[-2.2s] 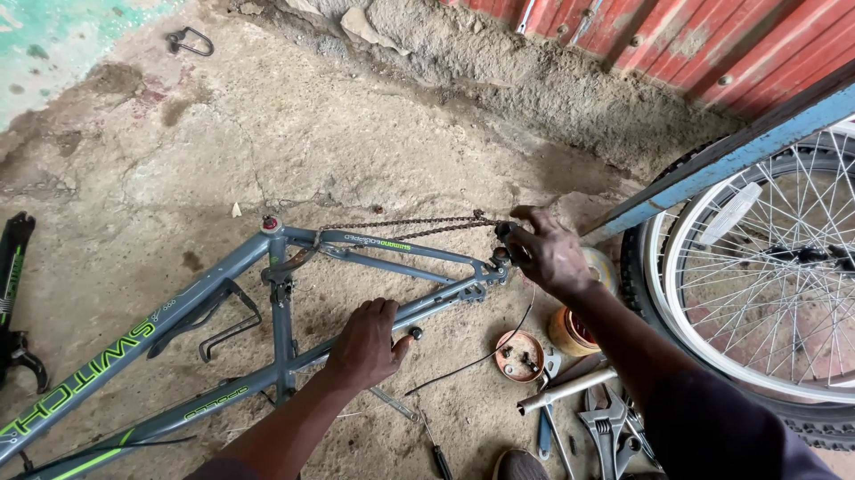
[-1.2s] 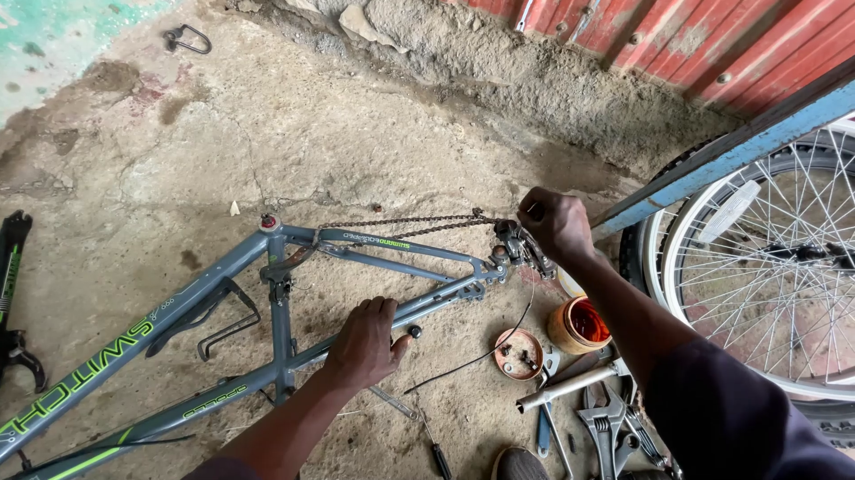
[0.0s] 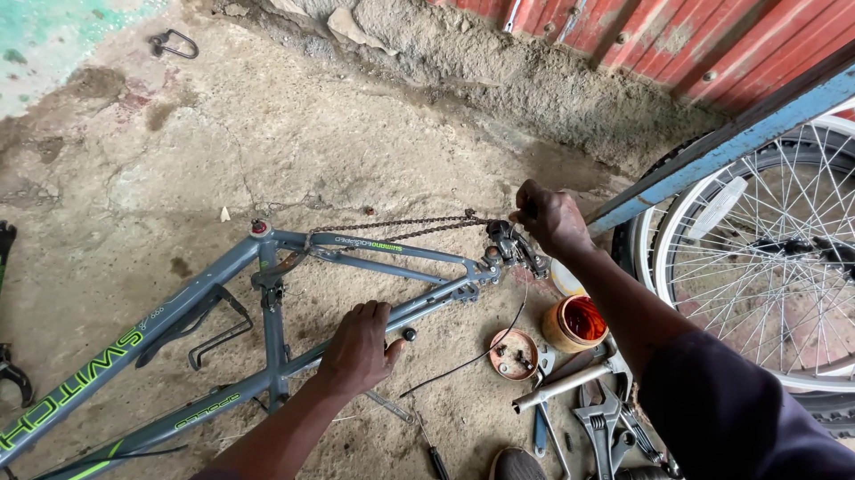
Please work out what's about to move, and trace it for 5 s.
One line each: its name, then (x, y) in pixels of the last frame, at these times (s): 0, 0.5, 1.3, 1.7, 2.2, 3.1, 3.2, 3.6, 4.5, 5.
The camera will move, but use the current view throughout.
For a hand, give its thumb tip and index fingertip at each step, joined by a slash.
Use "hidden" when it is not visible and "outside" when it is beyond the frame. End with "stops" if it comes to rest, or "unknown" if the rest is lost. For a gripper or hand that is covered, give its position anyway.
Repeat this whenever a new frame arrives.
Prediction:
left hand: (398, 339)/(384, 315) (398, 340)/(384, 314) (398, 340)/(383, 315) (398, 340)/(383, 315) (399, 340)/(383, 316) (400, 339)/(384, 314) (399, 339)/(383, 314) (400, 334)/(385, 307) (487, 226)/(485, 213) (482, 218)/(485, 214)
right hand: (505, 212)/(522, 217) (511, 221)/(506, 205) (510, 223)/(516, 213) (507, 217)/(517, 215) (519, 217)/(527, 214) (522, 221)/(511, 211) (523, 221)/(516, 212) (526, 219)/(524, 211) (494, 219)/(496, 218) (495, 222)/(495, 218)

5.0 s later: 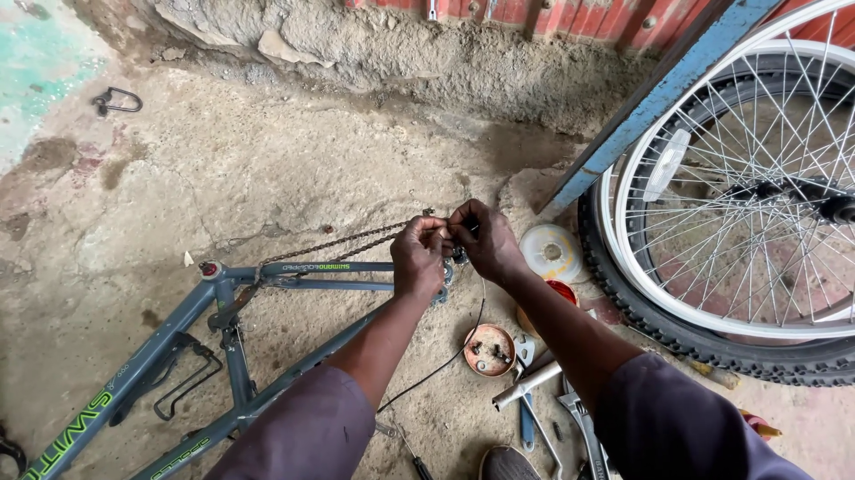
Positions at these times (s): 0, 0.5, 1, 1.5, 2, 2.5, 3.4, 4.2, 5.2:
left hand: (442, 227)/(444, 223) (443, 227)/(446, 226) (446, 226)/(447, 224) (439, 226)/(441, 226) (438, 228)/(435, 225) (437, 223)/(435, 233) (443, 235)/(446, 236) (440, 245)/(449, 248) (433, 239)/(436, 249)

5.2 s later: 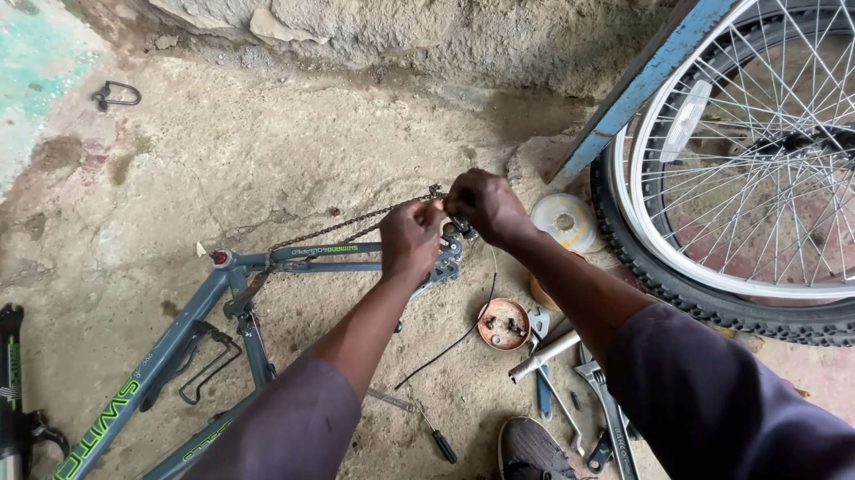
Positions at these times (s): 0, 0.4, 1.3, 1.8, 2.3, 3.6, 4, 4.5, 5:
grey bicycle frame with green lettering: (255, 349) (249, 346) (236, 354) stops
left hand: (432, 215)/(436, 225) (388, 290)/(373, 306) (390, 298)/(374, 313) stops
right hand: (457, 196)/(457, 193) (473, 183)/(476, 183) (460, 208)/(470, 207) (477, 204)/(492, 205) (479, 193)/(491, 211) (465, 202)/(461, 200) (464, 199)/(467, 202) (475, 190)/(479, 186) (469, 196)/(466, 196)

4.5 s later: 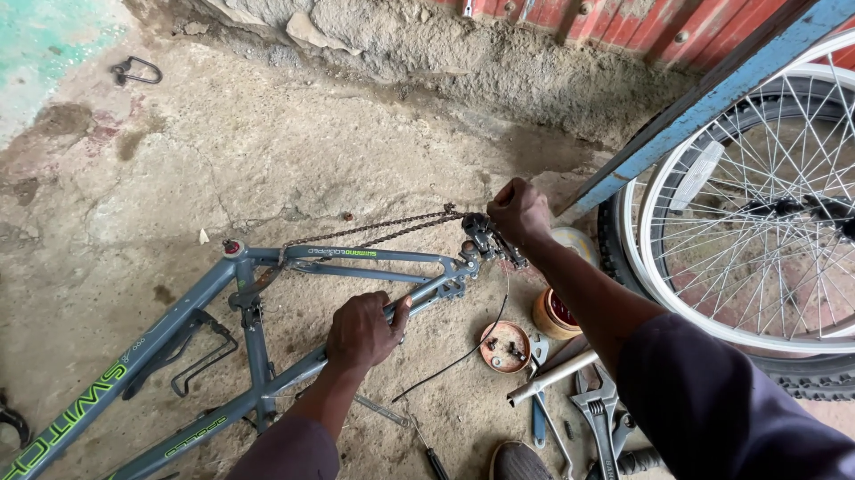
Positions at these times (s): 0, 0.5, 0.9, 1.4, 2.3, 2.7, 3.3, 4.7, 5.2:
left hand: (405, 304)/(384, 318) (405, 303)/(385, 316) (403, 303)/(384, 317) (403, 303)/(384, 318) (403, 303)/(383, 318) (403, 303)/(383, 319) (407, 269)/(403, 269) (488, 231)/(493, 232) (493, 236)/(499, 234)
right hand: (495, 208)/(499, 205) (495, 212)/(491, 213) (495, 213)/(504, 213) (504, 215)/(506, 228) (491, 204)/(494, 217) (507, 210)/(502, 220) (508, 227)/(511, 236) (506, 240)/(506, 231) (508, 236)/(509, 237)

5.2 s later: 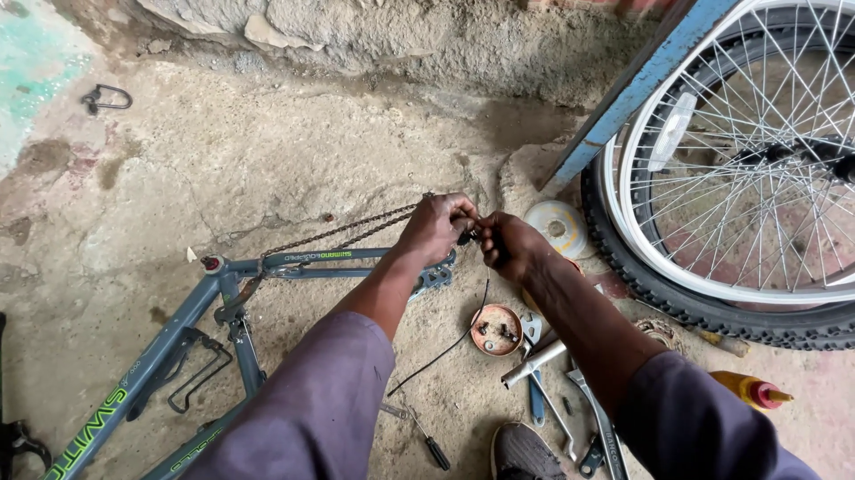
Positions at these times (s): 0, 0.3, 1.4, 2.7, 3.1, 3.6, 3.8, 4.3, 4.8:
left hand: (469, 225)/(475, 222) (466, 225)/(471, 225) (464, 220)/(469, 223) (468, 221)/(478, 212) (454, 196)/(469, 225) (465, 225)/(472, 218) (465, 225)/(474, 217) (418, 268)/(419, 248) (326, 427)/(334, 398)
right hand: (484, 223)/(485, 224) (495, 226)/(484, 229) (485, 231)/(490, 227) (474, 226)/(471, 225) (469, 223)/(469, 229) (482, 234)/(484, 213) (475, 232)/(481, 228) (490, 204)/(487, 211) (495, 288)/(489, 290)

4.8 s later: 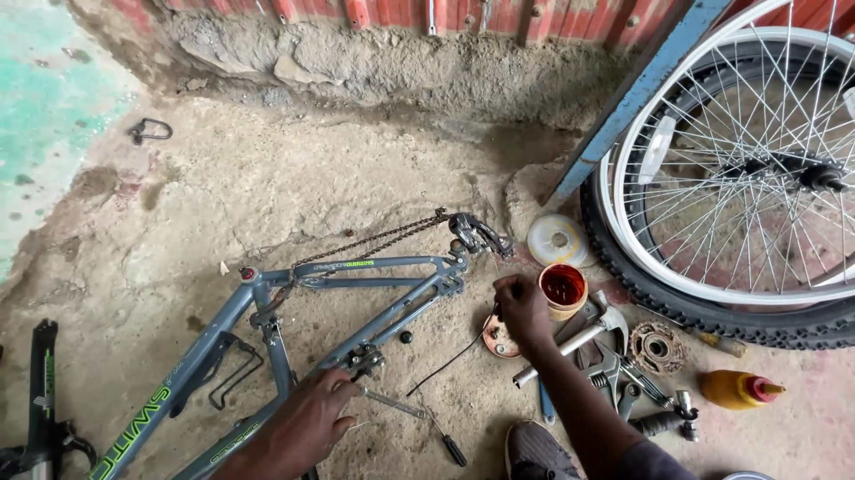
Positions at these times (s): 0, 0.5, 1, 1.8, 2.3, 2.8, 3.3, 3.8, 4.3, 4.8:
thin black gear cable: (468, 347) (468, 347) (468, 347) (468, 347) (468, 347) (468, 347) (465, 362) (459, 418) (451, 372) (439, 400)
left hand: (348, 420)/(355, 393) (380, 363)/(356, 315) (398, 384)/(359, 323) (400, 393)/(362, 320) (400, 388)/(363, 321) (398, 382)/(361, 322) (399, 380)/(364, 324) outside/(395, 475) outside (393, 453)/(385, 466)
right hand: (500, 290)/(495, 292) (483, 316)/(484, 318) (451, 199)/(444, 202) (463, 217)/(477, 221) (478, 212)/(492, 234) (507, 215)/(504, 236) (485, 317)/(470, 329) (481, 361)/(469, 375) (505, 292)/(492, 299) (463, 330)/(451, 341)

